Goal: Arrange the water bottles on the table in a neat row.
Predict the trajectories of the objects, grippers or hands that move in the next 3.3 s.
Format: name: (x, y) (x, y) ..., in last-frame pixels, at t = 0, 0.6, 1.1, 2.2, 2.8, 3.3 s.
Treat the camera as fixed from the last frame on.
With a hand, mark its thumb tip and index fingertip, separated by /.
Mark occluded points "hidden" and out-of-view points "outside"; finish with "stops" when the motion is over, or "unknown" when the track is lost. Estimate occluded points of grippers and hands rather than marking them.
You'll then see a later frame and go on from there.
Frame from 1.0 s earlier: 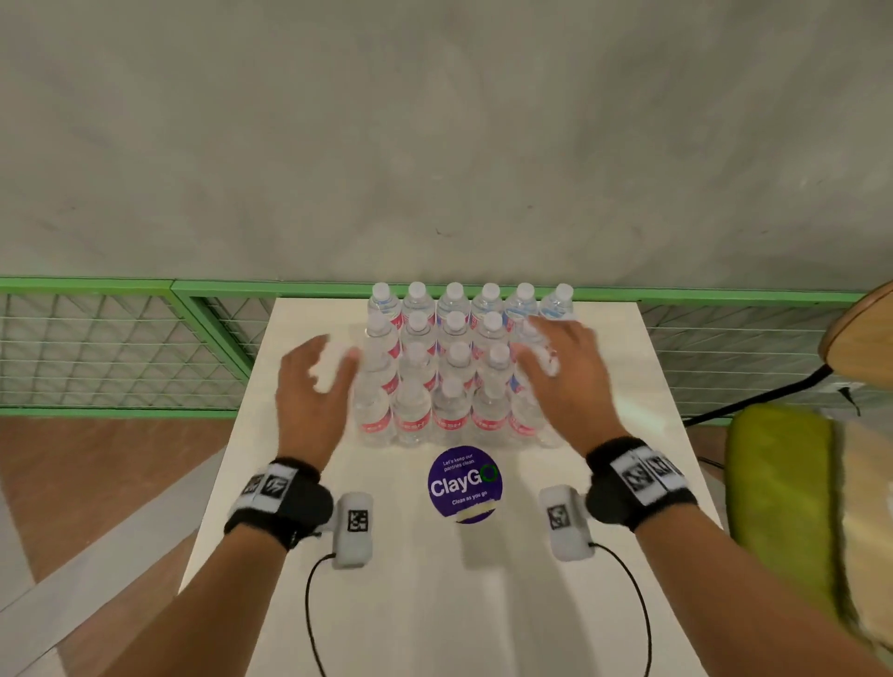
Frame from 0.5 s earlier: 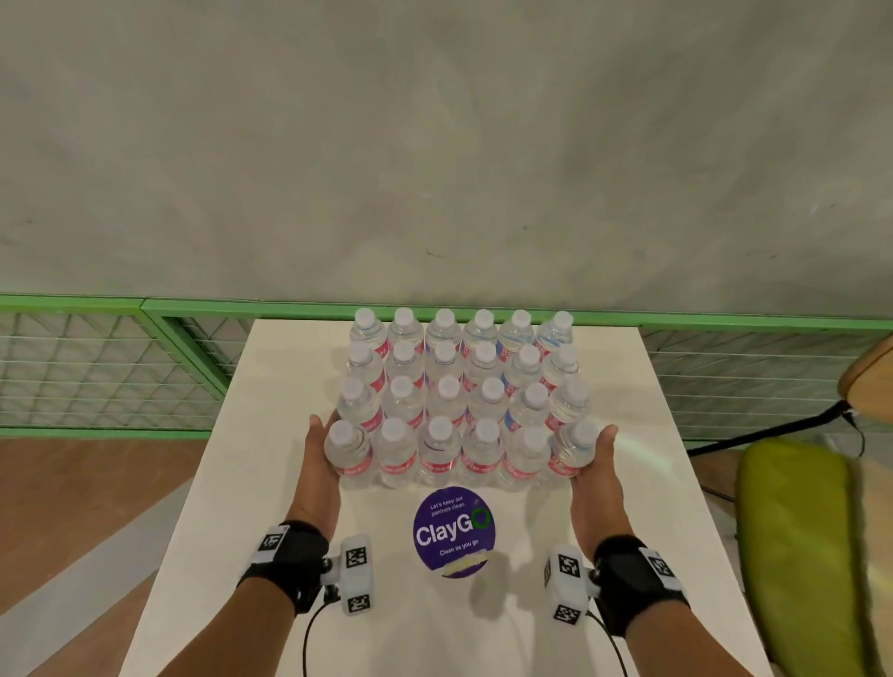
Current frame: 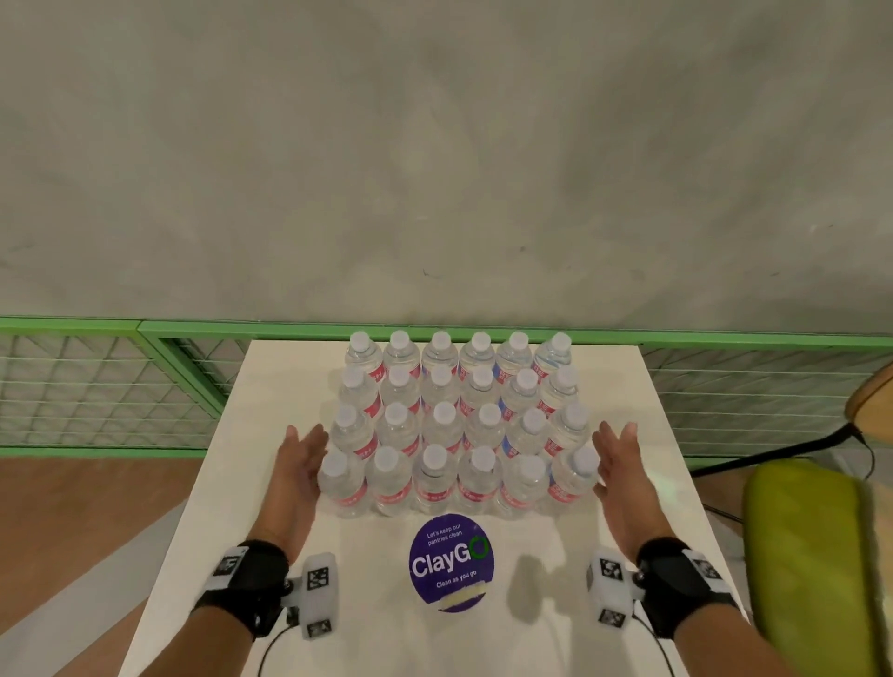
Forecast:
left hand: (296, 426)/(332, 422) (334, 380)/(374, 377) (285, 427)/(306, 422) (403, 522)/(382, 534) (409, 520)/(331, 504) (401, 514)/(324, 484)
right hand: (635, 423)/(603, 419) (592, 383)/(543, 389) (624, 463)/(623, 445) (523, 516)/(527, 529) (480, 522)/(494, 539) (467, 533)/(476, 543)

